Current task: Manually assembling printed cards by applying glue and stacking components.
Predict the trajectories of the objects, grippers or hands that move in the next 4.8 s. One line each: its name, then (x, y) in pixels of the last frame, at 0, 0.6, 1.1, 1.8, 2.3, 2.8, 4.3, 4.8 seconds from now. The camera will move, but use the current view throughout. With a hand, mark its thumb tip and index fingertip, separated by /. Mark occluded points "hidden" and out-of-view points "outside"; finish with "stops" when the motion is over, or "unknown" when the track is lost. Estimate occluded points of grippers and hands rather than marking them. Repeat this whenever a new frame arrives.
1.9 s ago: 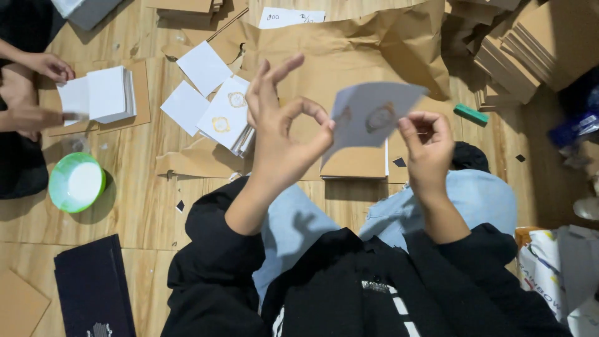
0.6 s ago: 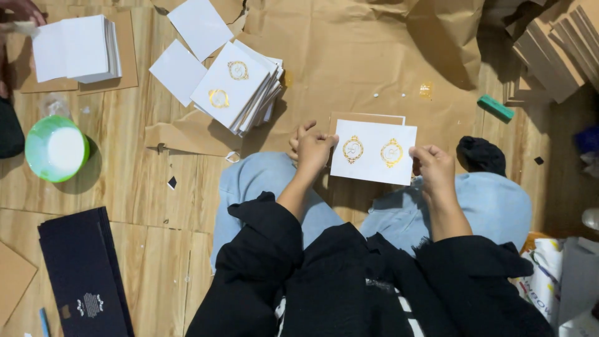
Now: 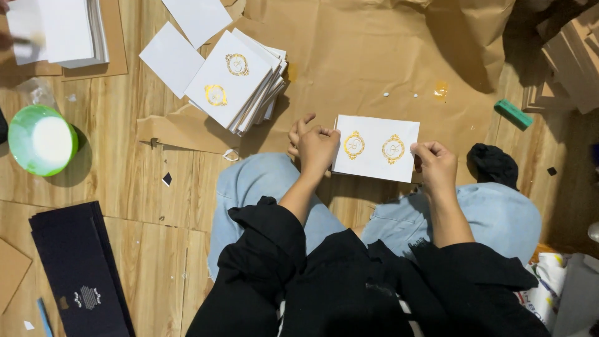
left hand: (338, 134)/(332, 138) (336, 135)/(333, 139) (337, 135)/(333, 138) (338, 136)/(319, 129) (331, 136)/(320, 136) (335, 147)/(329, 144) (333, 126)/(331, 105) (337, 124)/(327, 108)
right hand: (412, 147)/(415, 152) (411, 148)/(414, 151) (409, 148)/(413, 151) (408, 145)/(419, 148) (416, 141)/(424, 142) (399, 153)/(412, 144) (383, 145)/(403, 120) (403, 140)/(434, 122)

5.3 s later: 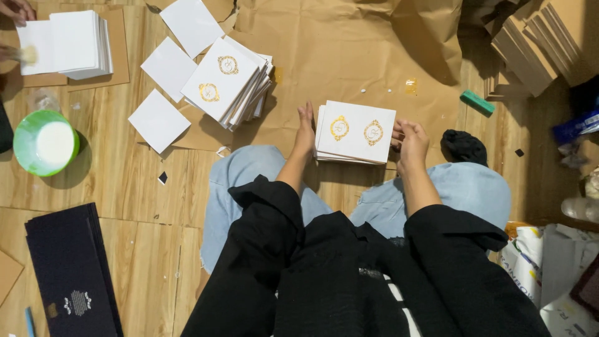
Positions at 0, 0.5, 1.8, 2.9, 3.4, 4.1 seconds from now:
white card with gold emblems: (357, 131) (354, 125) (329, 35) stops
white card with gold emblems: hidden hidden (353, 131) (354, 130) (358, 128) (364, 88)
left hand: (300, 107)/(310, 100) (287, 107)/(308, 102) (307, 102)/(319, 106) (313, 108)/(312, 104) (305, 109)/(310, 99) (297, 108)/(306, 105)
right hand: (402, 122)/(399, 121) (388, 128)/(397, 109) (387, 130)/(395, 124) (388, 130)/(393, 126) (390, 127)/(397, 122) (397, 85)/(397, 75)

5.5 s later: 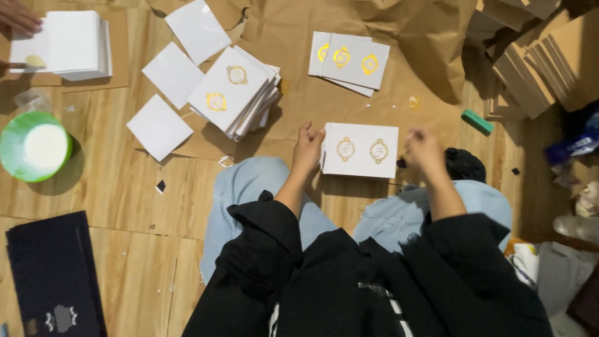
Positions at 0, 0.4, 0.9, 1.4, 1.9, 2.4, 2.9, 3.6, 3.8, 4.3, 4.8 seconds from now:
white card with gold emblems: (360, 150) (359, 153) (356, 79) (329, 51) stops
left hand: (323, 131)/(309, 123) (334, 139)/(320, 127) (287, 127)/(288, 122) (322, 131)/(316, 126) (327, 136)/(320, 130) (320, 133)/(316, 130) (330, 137)/(324, 123) (349, 149)/(328, 119) (347, 146)/(327, 118) (353, 153)/(336, 119) (354, 156)/(339, 114)
right hand: (408, 135)/(411, 131) (393, 153)/(395, 148) (392, 82)/(399, 72) (387, 147)/(398, 140) (394, 153)/(409, 141) (398, 149)/(402, 141) (397, 149)/(410, 140) (384, 154)/(413, 139) (383, 157)/(424, 139) stops

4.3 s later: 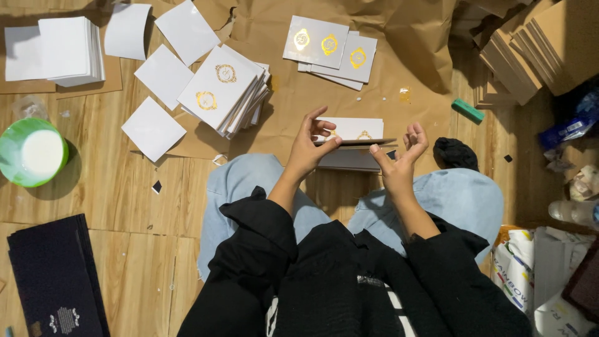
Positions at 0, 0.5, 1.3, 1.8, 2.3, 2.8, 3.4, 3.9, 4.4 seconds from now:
white card with gold emblems: (356, 143) (355, 141) (353, 165) (316, 35) (321, 45) stops
white card with gold emblems: hidden hidden (354, 120) (352, 128) (349, 131) (347, 128) (280, 38) stops
white card with gold emblems: hidden hidden hidden hidden hidden hidden (354, 127) (361, 35) (330, 13)
left hand: (341, 142)/(324, 108) (342, 144)/(326, 103) (339, 126)/(324, 95) (335, 134)/(315, 97) (342, 146)/(318, 103) (343, 151)/(318, 101) (339, 152)/(314, 102) (342, 152)/(303, 103) (337, 137)/(308, 102)
right hand: (371, 147)/(417, 126) (371, 146)/(414, 127) (382, 150)/(380, 147) (373, 55)/(373, 36) (367, 118)/(356, 112) (376, 137)/(366, 123) (331, 82)/(335, 42) (392, 35)/(397, 22) (370, 151)/(366, 139)

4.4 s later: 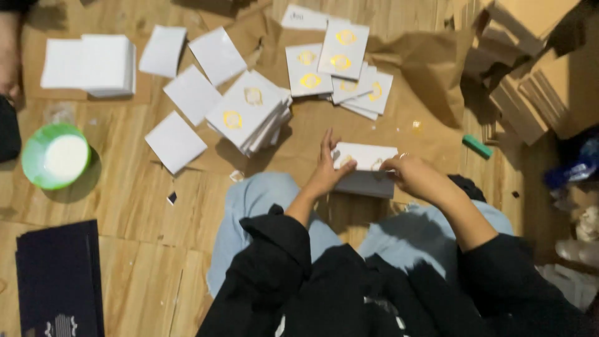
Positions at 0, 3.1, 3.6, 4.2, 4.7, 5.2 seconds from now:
white sheet with gold emblems: (176, 142) (184, 141) (174, 153) (209, 146) (330, 178) (353, 179)
brown cardboard piece: hidden (575, 98) (577, 100) (534, 96) (377, 169) (387, 166)
left hand: (356, 166)/(329, 132) (171, 175)/(171, 176) (152, 173)/(150, 174) (182, 169)/(176, 170) (309, 190)/(304, 191) (351, 196)/(348, 196)
right hand: (388, 182)/(383, 170) (558, 145)/(566, 152) (577, 149)/(570, 148) (515, 150)/(545, 146) (393, 192)/(406, 181) (360, 193)/(362, 186)

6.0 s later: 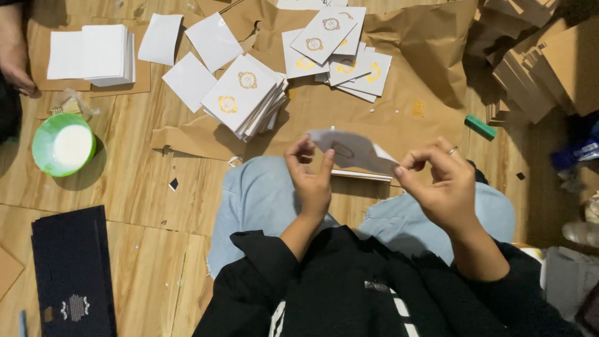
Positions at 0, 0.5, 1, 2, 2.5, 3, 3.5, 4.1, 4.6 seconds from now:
white sheet with gold emblems: (354, 153) (377, 153) (373, 149) (370, 144) (369, 144) (367, 143) (367, 144) (364, 145) (364, 148)
left hand: (334, 152)/(307, 139) (328, 141)/(318, 145) (341, 140)/(327, 138) (342, 136)/(339, 127) (341, 136)/(338, 127) (342, 136)/(338, 126) (342, 135)/(338, 126) (336, 137)/(328, 128) (311, 121)/(307, 113)
right hand: (396, 165)/(404, 168) (427, 159)/(431, 161) (409, 149)/(411, 150) (399, 146)/(401, 148) (396, 147)/(399, 150) (395, 147)/(398, 151) (394, 148)/(397, 152) (397, 142)/(401, 117) (436, 150)/(467, 129)

